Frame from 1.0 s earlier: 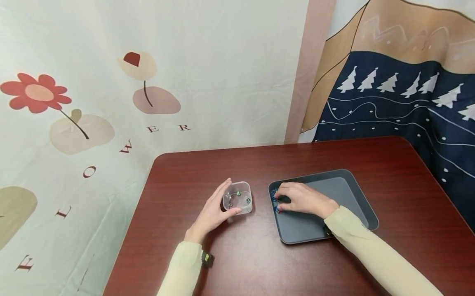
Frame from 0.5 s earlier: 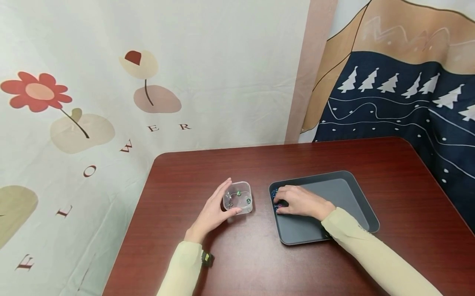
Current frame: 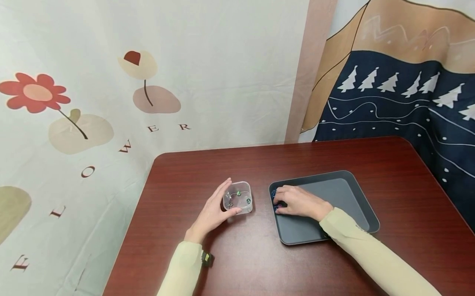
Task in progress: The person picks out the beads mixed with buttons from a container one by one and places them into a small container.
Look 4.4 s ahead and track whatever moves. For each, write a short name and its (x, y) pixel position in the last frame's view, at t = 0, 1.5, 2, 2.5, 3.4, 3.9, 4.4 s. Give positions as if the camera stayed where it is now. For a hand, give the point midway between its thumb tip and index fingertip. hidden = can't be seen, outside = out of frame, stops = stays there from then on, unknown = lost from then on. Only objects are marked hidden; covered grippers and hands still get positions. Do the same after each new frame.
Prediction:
blue glass bead: (276, 206) (280, 195) (277, 189) (270, 186) (241, 188) (240, 192) (236, 206)
right hand: (269, 210) (274, 199) (271, 193) (263, 189) (233, 190) (232, 194) (233, 195)

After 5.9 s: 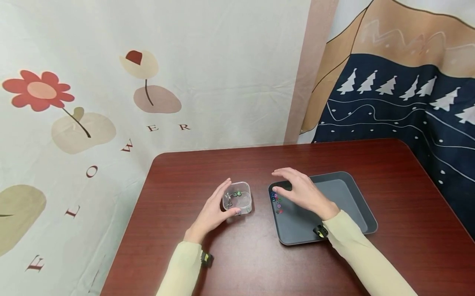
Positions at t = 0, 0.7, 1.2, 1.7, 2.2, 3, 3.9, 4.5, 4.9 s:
dark glass bead: hidden hidden hidden hidden (274, 199) (274, 203) (275, 198) (273, 191) (263, 191)
right hand: (266, 183) (267, 192) (267, 197) (266, 201) (266, 202) (266, 205) (268, 201) (266, 194) (257, 194)

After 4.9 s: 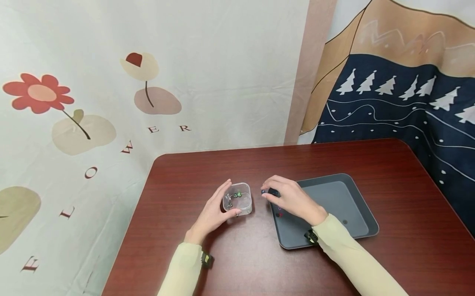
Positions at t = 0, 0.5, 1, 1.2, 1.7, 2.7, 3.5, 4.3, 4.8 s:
dark glass bead: (263, 192) (251, 189) (242, 192) (240, 194) (243, 206) hidden hidden hidden hidden
right hand: (256, 195) (243, 192) (235, 195) (234, 197) (234, 198) (262, 185) (269, 196) stops

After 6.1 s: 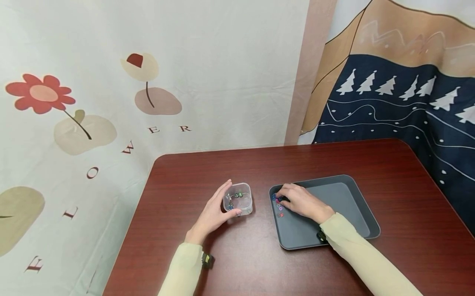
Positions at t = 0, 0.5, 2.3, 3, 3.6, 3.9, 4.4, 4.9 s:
blue glass bead: (279, 200) (279, 197) (241, 193) (239, 197) (248, 202) stops
right hand: (272, 201) (272, 199) (235, 195) (232, 199) (239, 192) (249, 185) (262, 186) (266, 190)

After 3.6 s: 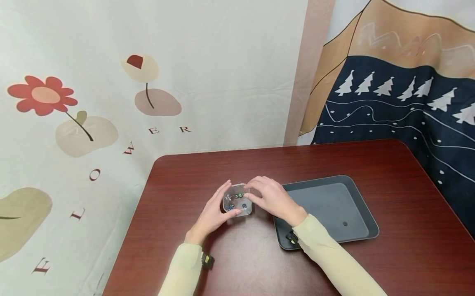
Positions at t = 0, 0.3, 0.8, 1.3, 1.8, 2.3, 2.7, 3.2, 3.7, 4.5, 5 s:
blue glass bead: hidden hidden hidden hidden hidden hidden hidden (272, 199) (274, 201) (274, 196) (273, 189)
right hand: (238, 193) (248, 186) (261, 186) (265, 190) (266, 194) (264, 198) (265, 199) (265, 200) (266, 204) (266, 197) (265, 192)

